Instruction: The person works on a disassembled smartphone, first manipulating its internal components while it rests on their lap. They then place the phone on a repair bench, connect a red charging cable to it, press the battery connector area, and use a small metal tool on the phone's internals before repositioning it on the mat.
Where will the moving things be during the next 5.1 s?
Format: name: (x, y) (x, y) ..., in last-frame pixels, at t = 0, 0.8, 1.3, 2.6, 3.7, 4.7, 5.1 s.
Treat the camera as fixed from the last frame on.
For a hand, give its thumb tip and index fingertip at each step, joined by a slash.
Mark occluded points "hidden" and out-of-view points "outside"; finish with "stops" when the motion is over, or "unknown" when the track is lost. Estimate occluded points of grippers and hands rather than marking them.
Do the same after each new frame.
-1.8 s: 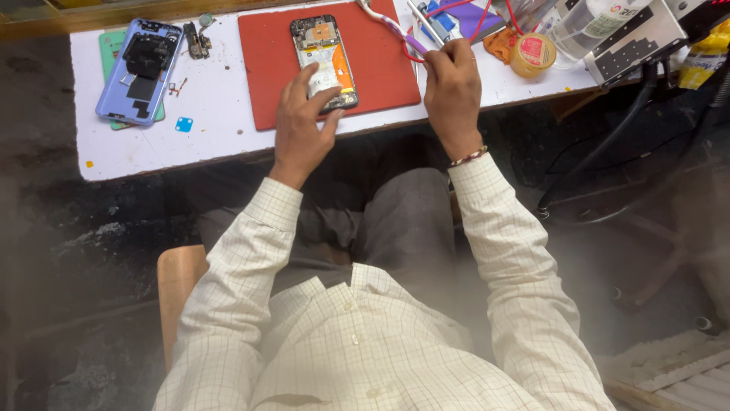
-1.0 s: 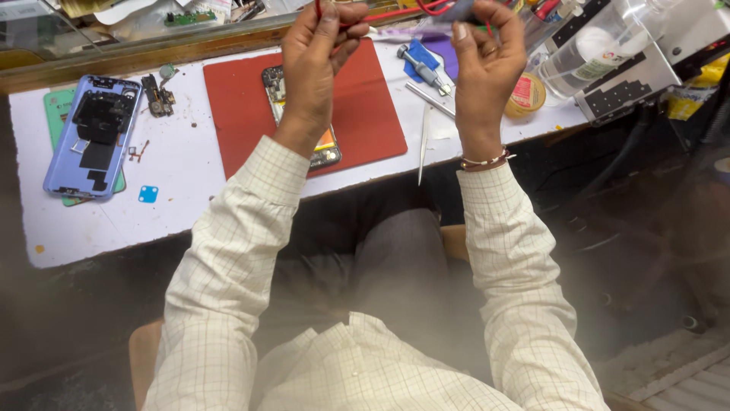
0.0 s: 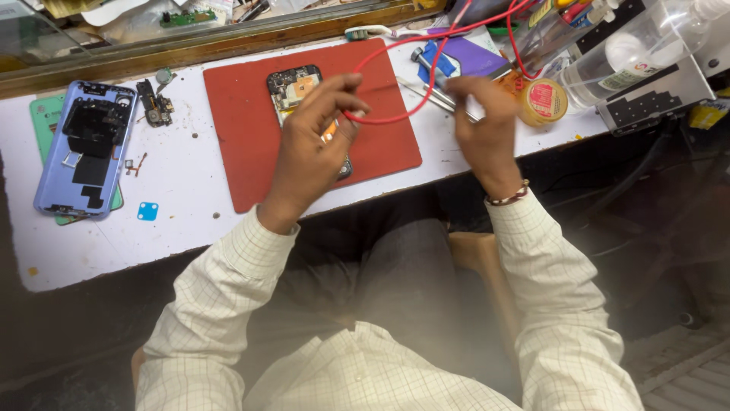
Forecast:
disassembled smartphone: (306, 120) (306, 120) (306, 120) (323, 117) (326, 116) (323, 111) (295, 59)
red charging cable: (422, 97) (422, 165) (450, 152) (448, 130) (450, 144) (439, 184) (422, 172)
left hand: (355, 119)/(363, 112) (379, 185)/(392, 163) (331, 183)/(297, 142) (340, 161)/(342, 127) (352, 163)/(356, 142) (345, 146)/(340, 116) (314, 66)/(308, 39)
right hand: (461, 97)/(452, 80) (625, 53)/(642, 42) (412, 192)/(393, 181) (419, 151)/(401, 133) (374, 171)/(380, 162) (469, 156)/(482, 139) (531, 165)/(530, 150)

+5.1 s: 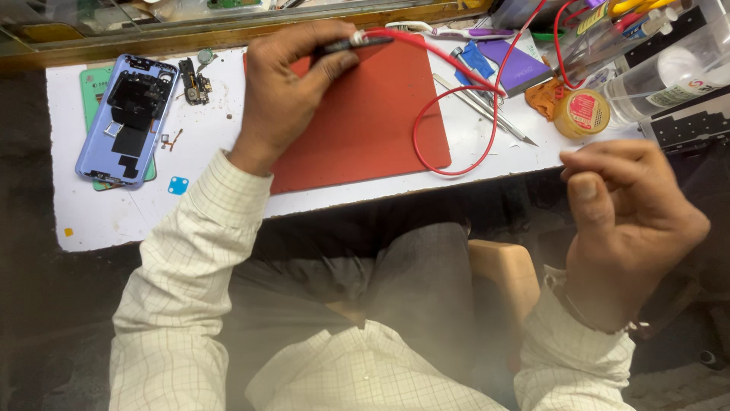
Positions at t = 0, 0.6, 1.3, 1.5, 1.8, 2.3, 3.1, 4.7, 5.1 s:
disassembled smartphone: (336, 48) (333, 37) (334, 41) (337, 40) (339, 39) (342, 48) (346, 50) (356, 51) (358, 51)
left hand: (352, 57)/(350, 30) (331, 15)/outside (335, 21)/(330, 4) (338, 22)/(333, 5) (338, 20)/(333, 2) (340, 12)/outside (347, 18)/(343, 2) (353, 22)/(353, 7) (353, 21)/(351, 5)
right hand: (569, 174)/(569, 159) (378, 272)/(377, 260) (375, 268)/(374, 255) stops

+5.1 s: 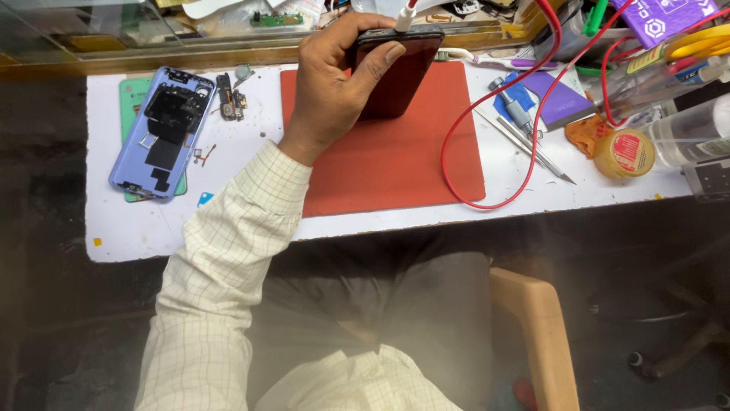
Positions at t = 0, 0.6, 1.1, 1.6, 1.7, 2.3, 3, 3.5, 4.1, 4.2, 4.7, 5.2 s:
disassembled smartphone: (396, 75) (391, 75) (389, 77) (390, 76) (390, 75) (390, 76) (389, 76) (390, 76) (389, 76) (389, 76) (381, 68) (381, 71)
left hand: (397, 48)/(394, 32) (395, 49)/(394, 34) (391, 52)/(391, 33) (391, 53)/(392, 34) (391, 53)/(392, 34) (392, 54)/(393, 34) (391, 54)/(391, 36) (390, 55)/(390, 35) (391, 55)/(390, 35) (391, 55)/(389, 34) (397, 72)/outside (403, 90)/outside

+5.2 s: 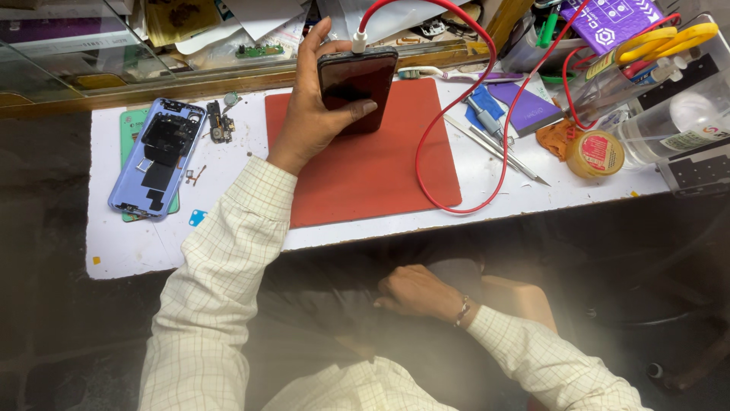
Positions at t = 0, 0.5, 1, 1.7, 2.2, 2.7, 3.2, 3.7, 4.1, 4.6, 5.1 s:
disassembled smartphone: (358, 90) (366, 106) (375, 123) (345, 152) (362, 159) (371, 152) (386, 146) stops
red charging cable: (452, 210) (452, 209) (488, 194) (479, 196) (500, 179) (510, 171) (521, 164) (523, 162) (523, 163) (522, 163) (502, 165)
left hand: (381, 106)/(331, 6) (369, 125)/(370, 99) (353, 115)/(354, 106) (325, 152)/(334, 144) (341, 154)/(345, 143) (347, 153)/(346, 133) (357, 151)/(353, 135) stops
right hand: (375, 306)/(393, 298) (375, 305)/(393, 297) (374, 305)/(393, 297) (376, 303)/(391, 294) (383, 202)/(387, 173) (399, 170)/(399, 155) (420, 161)/(424, 147) (420, 159)/(423, 140) (421, 159)/(423, 140) (422, 158)/(428, 134) (724, 129)/(673, 85)

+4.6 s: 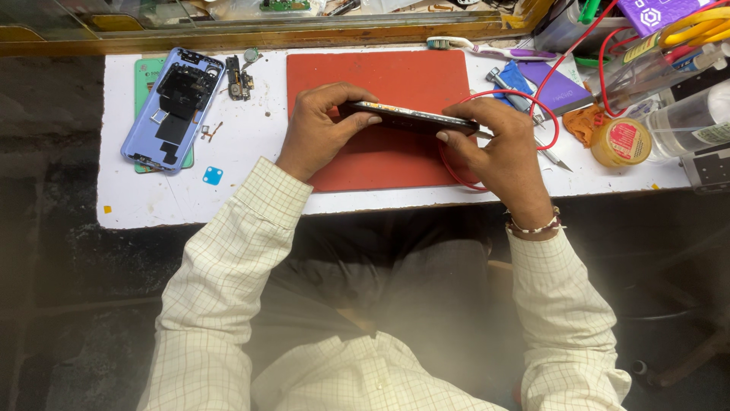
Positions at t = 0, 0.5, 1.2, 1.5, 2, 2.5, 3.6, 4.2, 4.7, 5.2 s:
red charging cable: (545, 146) (524, 147) stops
right hand: (443, 134)/(451, 110) outside/(713, 76) (572, 400)/(563, 406) (558, 399)/outside (493, 400)/(489, 395) (495, 410)/(490, 401) (492, 404)/(489, 392) (494, 405)/(491, 393) (490, 407)/(488, 396) (491, 400)/(485, 386)

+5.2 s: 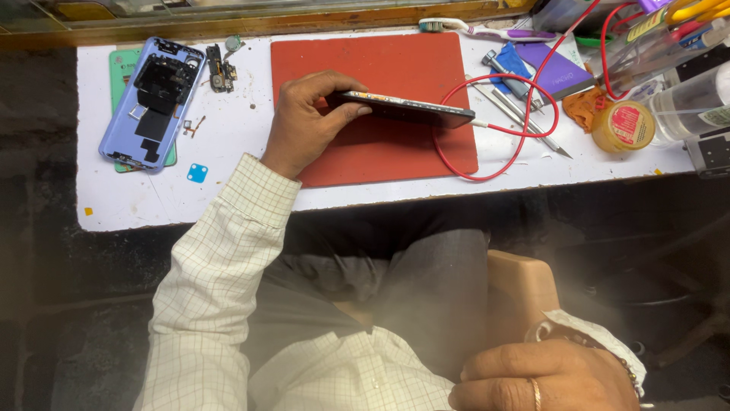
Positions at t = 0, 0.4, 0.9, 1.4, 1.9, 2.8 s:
right hand: (489, 397)/(483, 384) (488, 401)/(484, 389) (477, 398)/(468, 381) (486, 402)/(480, 388) (483, 405)/(482, 390) (461, 410)/(456, 393)

